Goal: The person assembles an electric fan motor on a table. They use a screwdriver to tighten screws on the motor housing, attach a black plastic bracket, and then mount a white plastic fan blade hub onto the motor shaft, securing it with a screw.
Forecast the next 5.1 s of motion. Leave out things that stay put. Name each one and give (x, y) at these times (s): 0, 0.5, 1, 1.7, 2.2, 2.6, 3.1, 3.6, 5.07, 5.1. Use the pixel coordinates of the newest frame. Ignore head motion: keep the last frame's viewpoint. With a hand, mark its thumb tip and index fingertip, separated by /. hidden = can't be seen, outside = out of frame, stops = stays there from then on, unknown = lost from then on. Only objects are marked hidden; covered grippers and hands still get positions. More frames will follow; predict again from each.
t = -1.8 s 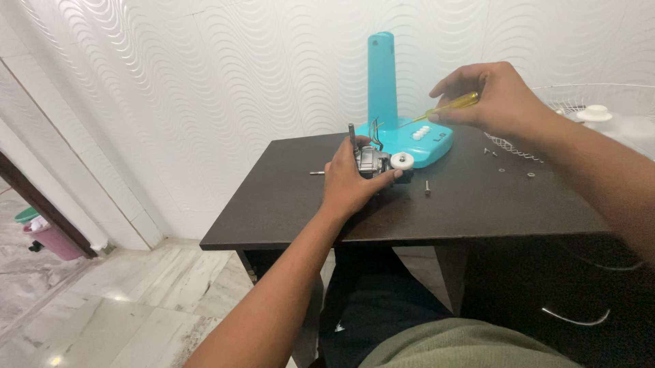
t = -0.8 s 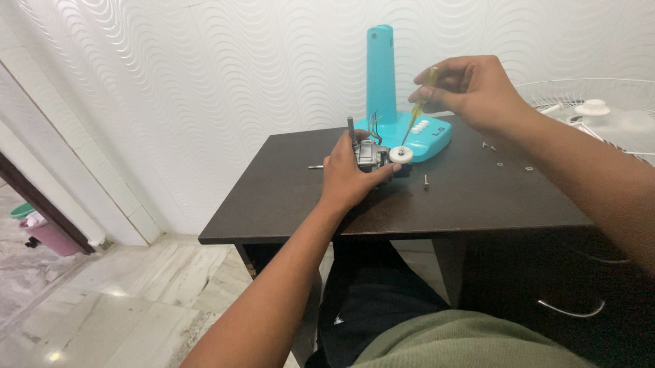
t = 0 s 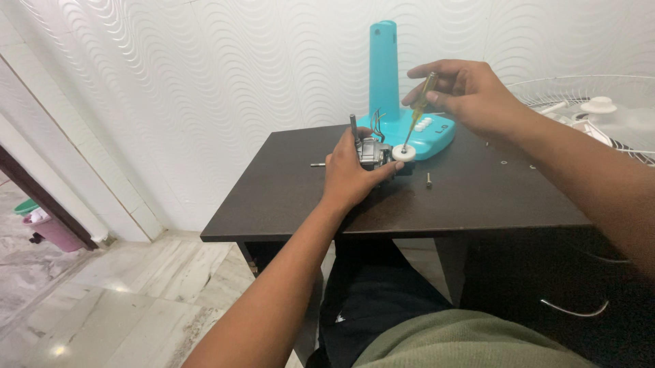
yellow screwdriver: (420, 107) (419, 106) (414, 110) (407, 109) (407, 108) (408, 106) (406, 106) (401, 108) stops
right hand: (428, 96)/(408, 77) (427, 95)/(407, 78) (416, 108)/(418, 71) (411, 81)/(410, 80) (406, 79)/(402, 74) (408, 77)/(406, 75) (406, 81)/(401, 72) (398, 86)/(394, 76) stops

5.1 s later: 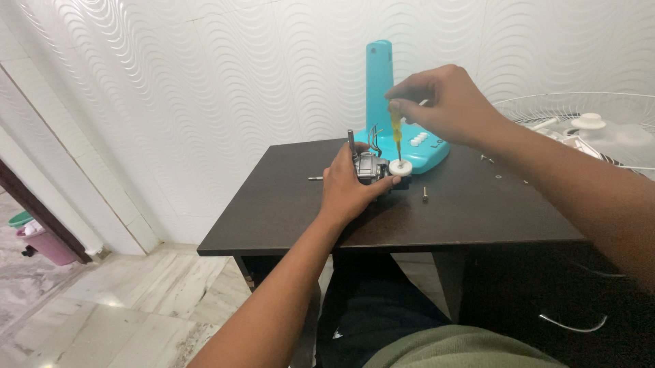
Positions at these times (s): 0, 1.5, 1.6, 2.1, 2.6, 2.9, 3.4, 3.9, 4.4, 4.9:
yellow screwdriver: (396, 128) (411, 126) (410, 125) (399, 126) (398, 127) (395, 132) (396, 134) (400, 135) (402, 133) (414, 144)
left hand: (397, 180)/(364, 149) (400, 182)/(365, 148) (399, 183)/(366, 147) (400, 184)/(364, 149) (399, 184)/(364, 149) (399, 183)/(364, 148) (402, 187)/(370, 148) (398, 187)/(371, 147) (394, 184)/(368, 148) (386, 189)/(375, 151)
right hand: (396, 109)/(391, 96) (419, 78)/(399, 91) (417, 97)/(396, 91) (388, 136)/(384, 124) (387, 140)/(389, 99) (397, 121)/(384, 103) (392, 122)/(387, 105) (396, 125)/(394, 107) (400, 120)/(404, 102) (415, 157)/(404, 148)

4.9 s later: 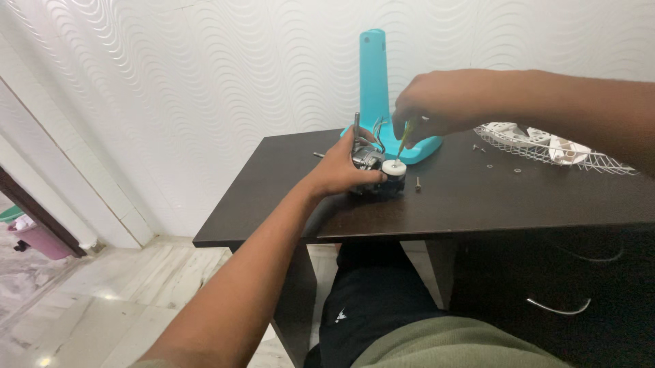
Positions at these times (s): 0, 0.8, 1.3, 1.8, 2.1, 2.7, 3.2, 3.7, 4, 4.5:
yellow screwdriver: (406, 133) (400, 171) (400, 179) (389, 183) (386, 184) (382, 186) (385, 185) (384, 187) (386, 185) (467, 168)
metal fan motor: (368, 166) (355, 177) (357, 173) (359, 171) (361, 170) (361, 170) (361, 170) (361, 171) (362, 171) (353, 173)
left hand: (380, 179)/(369, 141) (351, 180)/(386, 172) (350, 165)/(393, 148) (351, 142)/(362, 143) (361, 150)/(363, 142) (358, 152)/(359, 144) (357, 151)/(354, 144) (357, 151)/(354, 143) (360, 151)/(355, 143) (353, 153)/(346, 146)
right hand: (407, 146)/(397, 137) (400, 183)/(394, 177) (393, 188)/(386, 179) (388, 193)/(384, 181) (388, 194)/(383, 184) (385, 195)/(377, 187) (384, 188)/(381, 184) (387, 181)/(389, 194) (385, 178)/(387, 195) (470, 168)/(469, 163)

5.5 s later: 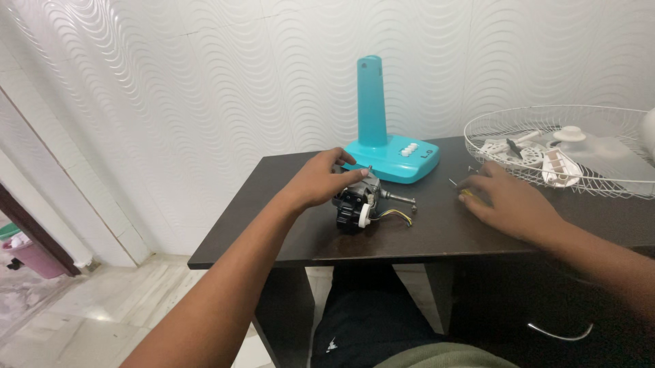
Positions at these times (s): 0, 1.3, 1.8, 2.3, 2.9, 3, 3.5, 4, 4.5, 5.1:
metal fan motor: (357, 199) (359, 198) (359, 204) (350, 198) (341, 191) (337, 186) (336, 171) (351, 177) stops
black bracket with white pin: (514, 147) (514, 147) (511, 146) (508, 121) (426, 182) (424, 180) (425, 178) (431, 178) (427, 184) (393, 157)
left hand: (367, 174)/(350, 165) (352, 182)/(357, 168) (338, 225)/(388, 182) (352, 228)/(336, 182) (342, 215)/(335, 173) (344, 210)/(328, 171) (353, 176)/(341, 163) (369, 191)/(343, 158) stops
right hand: (463, 202)/(464, 187) (495, 149)/(499, 131) (510, 148)/(521, 133) (510, 126)/(519, 106) (432, 190)/(425, 169) (431, 188)/(425, 166) (432, 186)/(424, 142) (433, 193)/(431, 137) (428, 200)/(420, 164) (392, 172)/(389, 139)

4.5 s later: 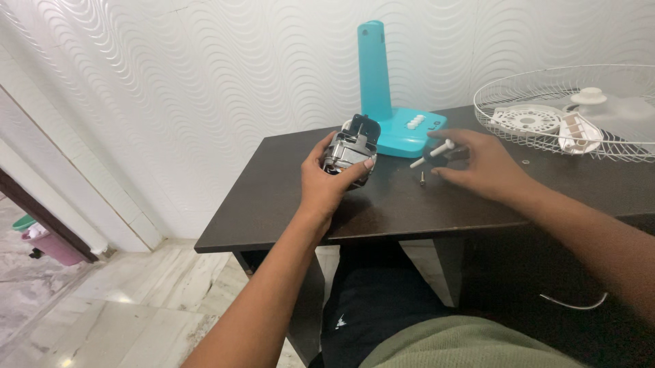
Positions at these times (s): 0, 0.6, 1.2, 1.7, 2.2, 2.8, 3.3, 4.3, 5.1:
black bracket with white pin: (434, 154) (397, 123) (390, 127) (387, 136) (386, 135) (387, 131) (386, 129) (381, 129) (387, 133)
left hand: (370, 164)/(340, 134) (370, 166)/(341, 136) (369, 166)/(342, 136) (374, 173)/(343, 136) (374, 173)/(340, 137) (374, 171)/(342, 133) (374, 169)/(344, 133) (368, 164)/(348, 137) (373, 167)/(354, 140)
right hand: (436, 173)/(426, 136) (396, 145)/(392, 109) (391, 148)/(383, 110) (394, 148)/(380, 117) (397, 148)/(396, 125) (395, 126)/(397, 117) (395, 122)/(394, 116) (395, 135)/(391, 127) (383, 146)/(388, 123)

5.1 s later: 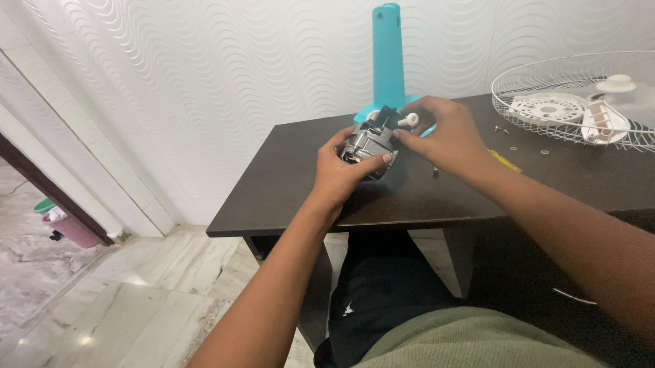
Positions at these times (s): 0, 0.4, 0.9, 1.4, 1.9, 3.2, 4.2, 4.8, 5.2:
metal fan motor: (369, 145) (372, 147) (366, 143) (374, 150) (374, 152) (349, 154) (337, 159) stops
black bracket with white pin: (402, 123) (407, 125) (395, 121) (409, 126) (409, 127) (431, 122) (418, 126) stops
left hand: (387, 157)/(368, 130) (390, 161)/(364, 131) (381, 153)/(361, 127) (392, 165)/(372, 131) (391, 167)/(373, 131) (357, 180)/(336, 140) (447, 140)/(406, 114) (435, 145)/(409, 117) (427, 149)/(402, 123)
right hand: (398, 136)/(404, 112) (408, 133)/(410, 119) (407, 136)/(404, 124) (407, 108)/(406, 95) (406, 110)/(407, 96) (433, 111)/(428, 115) (432, 118)/(425, 111) stops

